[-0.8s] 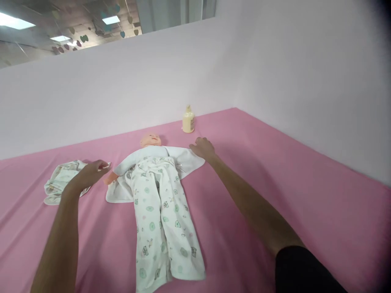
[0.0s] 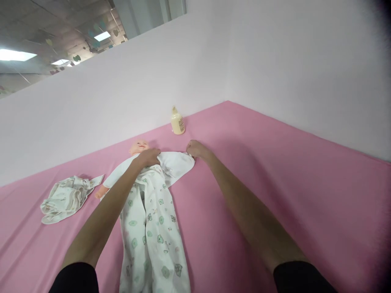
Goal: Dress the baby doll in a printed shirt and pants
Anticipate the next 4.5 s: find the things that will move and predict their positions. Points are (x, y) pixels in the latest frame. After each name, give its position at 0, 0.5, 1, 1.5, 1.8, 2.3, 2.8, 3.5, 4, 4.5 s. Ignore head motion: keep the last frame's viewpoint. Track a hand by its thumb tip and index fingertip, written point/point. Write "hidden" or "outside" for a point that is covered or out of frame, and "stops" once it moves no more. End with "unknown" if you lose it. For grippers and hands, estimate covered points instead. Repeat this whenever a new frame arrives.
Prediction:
left hand: (158, 164)/(161, 156) (158, 164)/(155, 148) (159, 163)/(155, 154) (161, 156)/(161, 158) unknown
right hand: (188, 153)/(187, 151) (195, 136)/(193, 136) (195, 145)/(194, 144) (187, 150)/(191, 150) (188, 148)/(188, 145) (191, 142)/(190, 136) (197, 146)/(196, 142) (180, 157)/(187, 153) (193, 151)/(196, 147) (183, 155)/(189, 150)

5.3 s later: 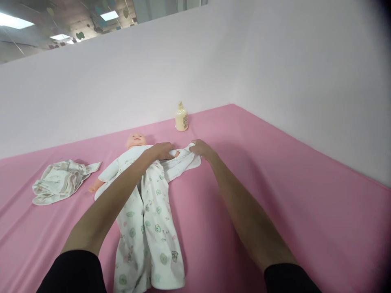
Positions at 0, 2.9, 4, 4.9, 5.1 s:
left hand: (174, 157)/(174, 154) (179, 150)/(178, 152) (179, 149)/(178, 152) (181, 151)/(182, 149) (182, 150)/(182, 150)

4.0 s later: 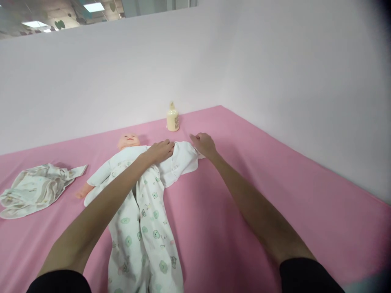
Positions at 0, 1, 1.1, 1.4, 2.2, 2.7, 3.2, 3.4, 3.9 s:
printed baby shirt: (178, 160) (180, 161) (180, 161) (179, 161) (177, 166) (179, 166) (178, 168) (177, 169) (174, 171)
left hand: (172, 150)/(171, 152) (174, 151)/(175, 149) (175, 151)/(175, 150) (175, 148)/(173, 150) (178, 152)/(177, 151) (174, 152)/(174, 149) (176, 151)/(173, 147) (166, 152)/(164, 146) (106, 181)/(110, 180)
right hand: (191, 137)/(196, 143) (196, 144)/(200, 143) (194, 144)/(197, 143) (186, 140)/(187, 141) (183, 148)/(189, 149) (187, 150)/(194, 149) (179, 155)/(187, 156) (181, 157)/(190, 157) (179, 153)/(183, 157)

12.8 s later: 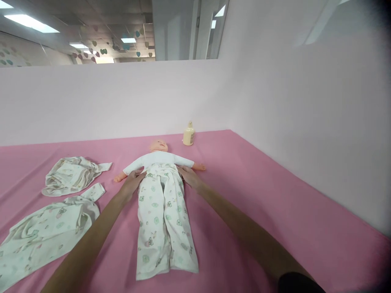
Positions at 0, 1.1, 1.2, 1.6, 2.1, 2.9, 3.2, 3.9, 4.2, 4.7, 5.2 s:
printed baby pants: (164, 215) (165, 221) (166, 222) (166, 224) (168, 228) (166, 239) (166, 240) (166, 236) (167, 238) (168, 239) (171, 237)
left hand: (147, 171)/(145, 173) (147, 216)/(144, 188) (148, 208)/(144, 192) (145, 202)/(139, 205) (151, 248)/(142, 206) (153, 245)/(147, 210) (146, 233)/(147, 213) (147, 278)/(142, 206) (155, 269)/(145, 212) (151, 265)/(146, 211) (161, 254)/(165, 224)

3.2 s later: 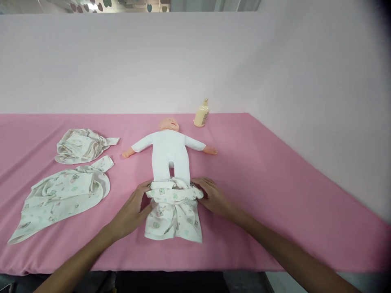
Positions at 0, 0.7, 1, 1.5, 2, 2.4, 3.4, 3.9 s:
left hand: (155, 203)/(155, 187) (155, 239)/(151, 180) (162, 233)/(155, 186) (159, 229)/(156, 184) (168, 222)/(175, 197) (168, 223)/(173, 197) (159, 199)/(157, 189) (157, 202)/(154, 203)

